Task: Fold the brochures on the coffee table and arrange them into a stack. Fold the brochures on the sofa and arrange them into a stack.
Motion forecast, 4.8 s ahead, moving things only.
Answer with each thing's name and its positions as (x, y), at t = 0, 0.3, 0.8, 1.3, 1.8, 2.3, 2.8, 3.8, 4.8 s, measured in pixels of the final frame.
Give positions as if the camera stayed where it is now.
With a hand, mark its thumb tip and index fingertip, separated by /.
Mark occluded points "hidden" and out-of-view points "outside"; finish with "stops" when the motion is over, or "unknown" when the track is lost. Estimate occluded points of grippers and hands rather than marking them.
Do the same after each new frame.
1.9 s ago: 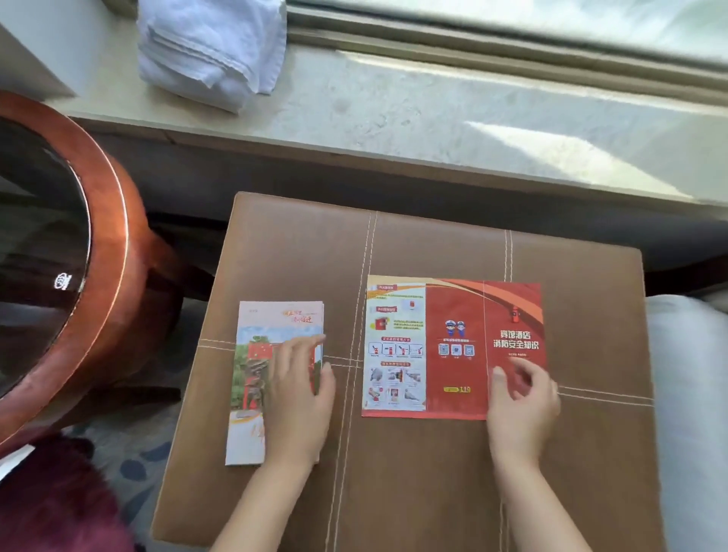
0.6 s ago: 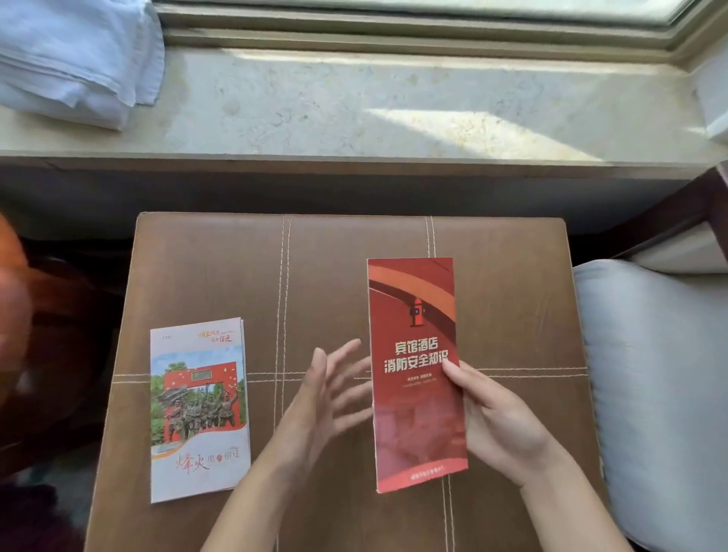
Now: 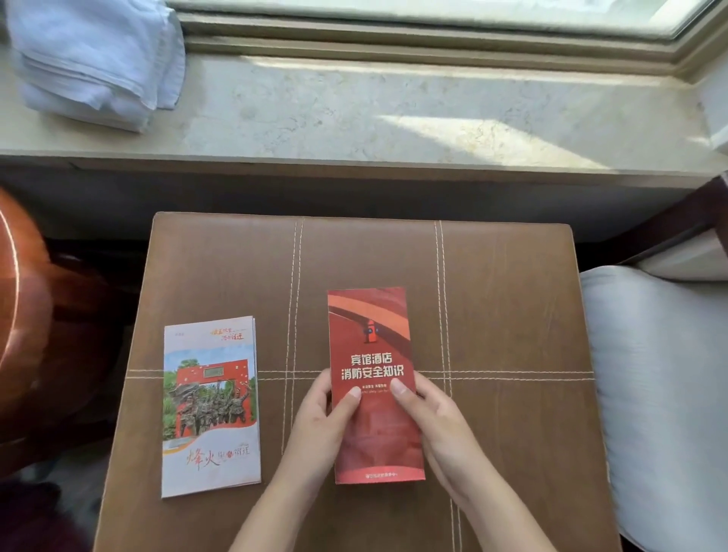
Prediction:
red fire-safety brochure: (374, 385) (340, 400) (200, 409) (242, 390) (406, 372) (394, 338) (379, 362) (363, 459) hidden
white brochure with red monument cover: (210, 406) (210, 406) (245, 353) (296, 338) (430, 362) (444, 327) (417, 339) (432, 444) hidden
left hand: (357, 390)/(361, 367) (320, 395)/(308, 360) (185, 417)/(163, 390) (233, 384)/(227, 370) (372, 363)/(376, 345) (364, 347)/(362, 313) (348, 381)/(341, 345) (211, 260)/(205, 245) unknown
right hand: (390, 381)/(376, 367) (358, 398)/(345, 391) (224, 417)/(242, 384) (249, 396)/(285, 369) (412, 366)/(415, 351) (403, 359)/(411, 328) (392, 375)/(413, 353) (371, 229)/(383, 194) unknown

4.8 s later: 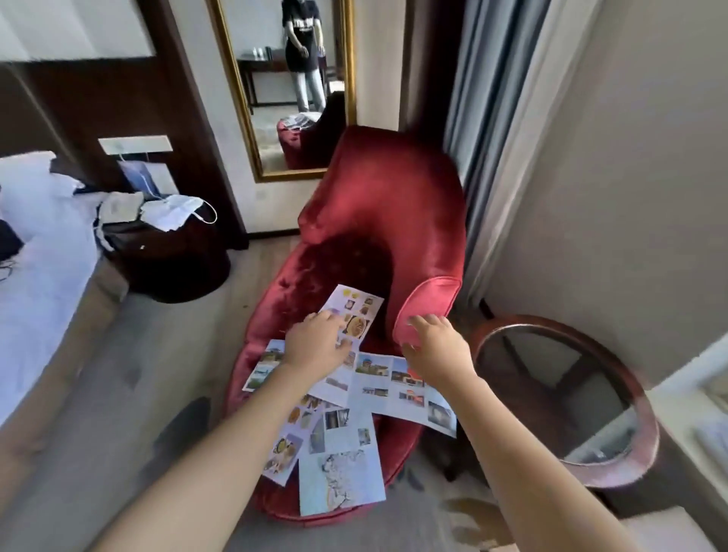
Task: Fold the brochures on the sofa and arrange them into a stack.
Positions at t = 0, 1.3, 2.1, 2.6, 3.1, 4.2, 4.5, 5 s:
blue brochure with horse statue cover: (381, 385) (367, 403) (365, 405) (374, 418) (363, 414) (350, 406) (360, 410) (397, 405)
left hand: (346, 335)/(345, 324) (275, 382)/(272, 370) (293, 357)/(295, 361) (315, 382)/(311, 375) (319, 376)/(316, 380) (338, 384)/(337, 383) (345, 391)/(340, 382) (379, 387)/(376, 377)
right hand: (405, 338)/(407, 316) (308, 374)/(322, 357) (296, 365)/(298, 350) (337, 382)/(347, 377) (336, 387)/(350, 372) (356, 381)/(352, 386) (368, 406)/(379, 394) (403, 396)/(409, 396)

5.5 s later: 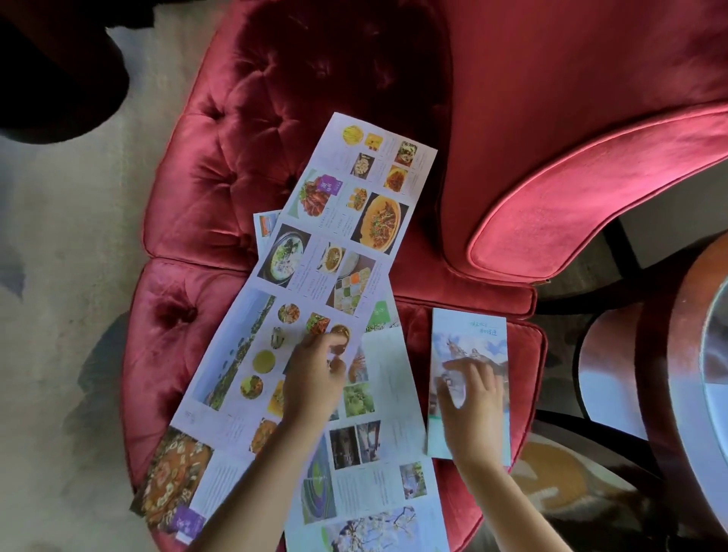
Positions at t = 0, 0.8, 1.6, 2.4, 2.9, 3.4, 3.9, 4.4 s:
blue brochure with horse statue cover: (469, 381) (441, 395) stops
purple food brochure with crab cover: (298, 319) (290, 335) (196, 355) (242, 341) outside (240, 404) (194, 420) (206, 437)
left hand: (337, 355)/(342, 336) (183, 494)/(177, 521) (141, 395)/(202, 379) (213, 405)/(211, 400) (30, 422)/(66, 370) (235, 410)/(215, 410) (199, 418)/(212, 394) (239, 409)/(231, 400)
right hand: (442, 381)/(448, 365) (256, 495)/(266, 414) (223, 468)/(225, 436) (247, 421)/(270, 364) (154, 459)/(180, 381) (294, 451)/(288, 453) (271, 427)/(300, 379) (284, 429)/(284, 426)

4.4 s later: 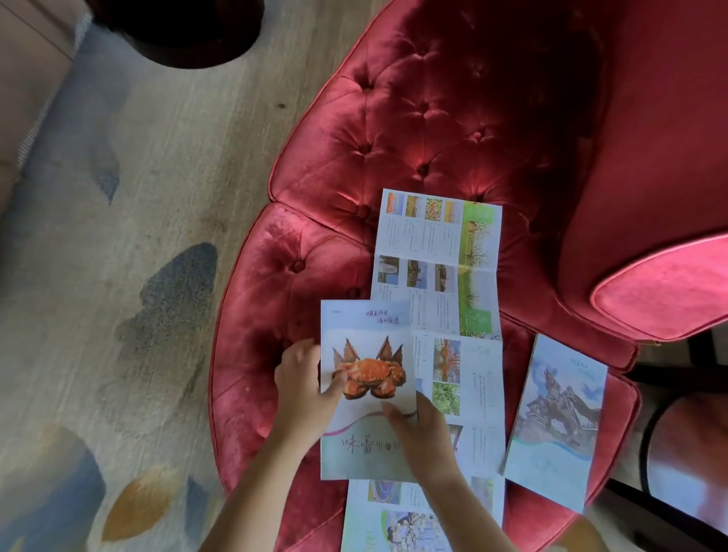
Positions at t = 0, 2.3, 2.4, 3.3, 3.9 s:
purple food brochure with crab cover: (367, 387) (688, 427) stops
blue-green brochure with blossom cover: (446, 370) (422, 392) (418, 390) (400, 392) (389, 397)
left hand: (343, 370)/(335, 359) (422, 407)/(395, 354) (417, 409)/(386, 357) (376, 408)/(354, 370) (377, 411)/(370, 361)

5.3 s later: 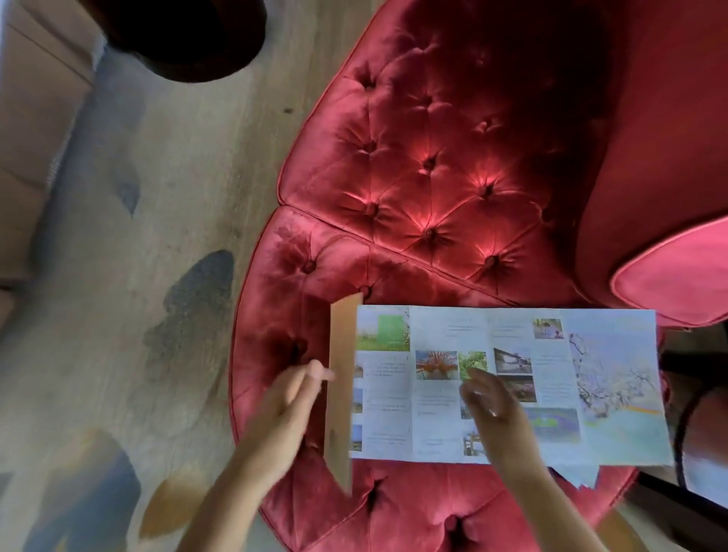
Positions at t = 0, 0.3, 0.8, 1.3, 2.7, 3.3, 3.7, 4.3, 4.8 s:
blue-green brochure with blossom cover: (483, 385) (487, 385) (448, 399) (455, 416) (516, 432) (584, 386) (565, 399) (617, 401) (694, 406)
left hand: (315, 369)/(338, 378) (360, 394)/(332, 368) (368, 381)/(376, 372) (400, 403)/(379, 378) (478, 416)/(469, 358) (567, 359)/(567, 350) (542, 376)/(541, 337) (560, 391)/(572, 366) (642, 388)/(653, 371)
right hand: (463, 388)/(463, 371) (415, 389)/(444, 352) (415, 401)/(419, 376) (454, 414)/(454, 396) (541, 432)/(552, 413) (601, 405)/(609, 377) (590, 394)/(600, 409) (617, 417)/(643, 418) (701, 430)/(724, 400)

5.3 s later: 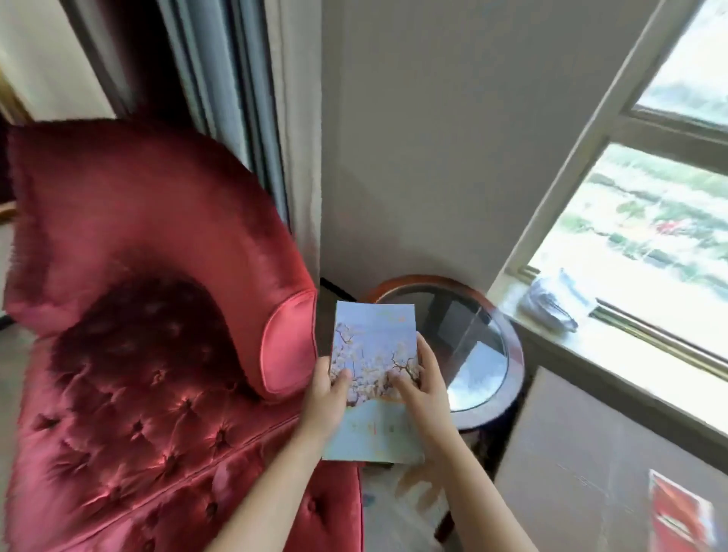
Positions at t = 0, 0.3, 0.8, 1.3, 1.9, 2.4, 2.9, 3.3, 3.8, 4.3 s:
blue-green brochure with blossom cover: (374, 381) (620, 475) outside outside outside (691, 544) outside outside outside outside
left hand: (345, 372)/(348, 362) (577, 438)/(569, 413) outside outside (693, 543)/(678, 515) (675, 528)/(647, 507) (708, 523)/(717, 501) (695, 534)/(712, 520) outside outside
right hand: (393, 375)/(408, 334) (658, 485)/(700, 438) outside outside outside (704, 548)/outside outside outside outside outside

